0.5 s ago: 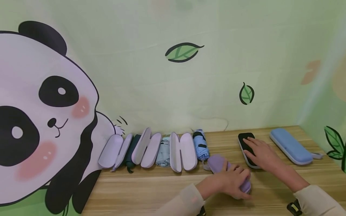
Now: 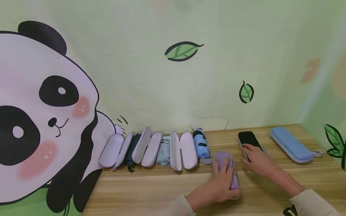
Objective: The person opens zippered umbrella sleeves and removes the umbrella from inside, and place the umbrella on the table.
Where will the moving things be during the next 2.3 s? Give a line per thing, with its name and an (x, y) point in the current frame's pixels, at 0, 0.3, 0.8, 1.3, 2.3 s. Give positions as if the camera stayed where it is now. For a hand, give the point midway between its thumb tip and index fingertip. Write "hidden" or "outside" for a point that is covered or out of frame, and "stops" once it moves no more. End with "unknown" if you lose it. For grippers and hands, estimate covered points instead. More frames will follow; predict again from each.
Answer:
purple umbrella case: (225, 175) (225, 175) (218, 178) (217, 178) (212, 178)
beige patterned folded umbrella: hidden (231, 177) (228, 176) (227, 176) (237, 172)
left hand: (231, 172) (219, 166) (209, 180) (212, 186) (212, 181)
right hand: (232, 149) (226, 153) (218, 159) (215, 161) (224, 157)

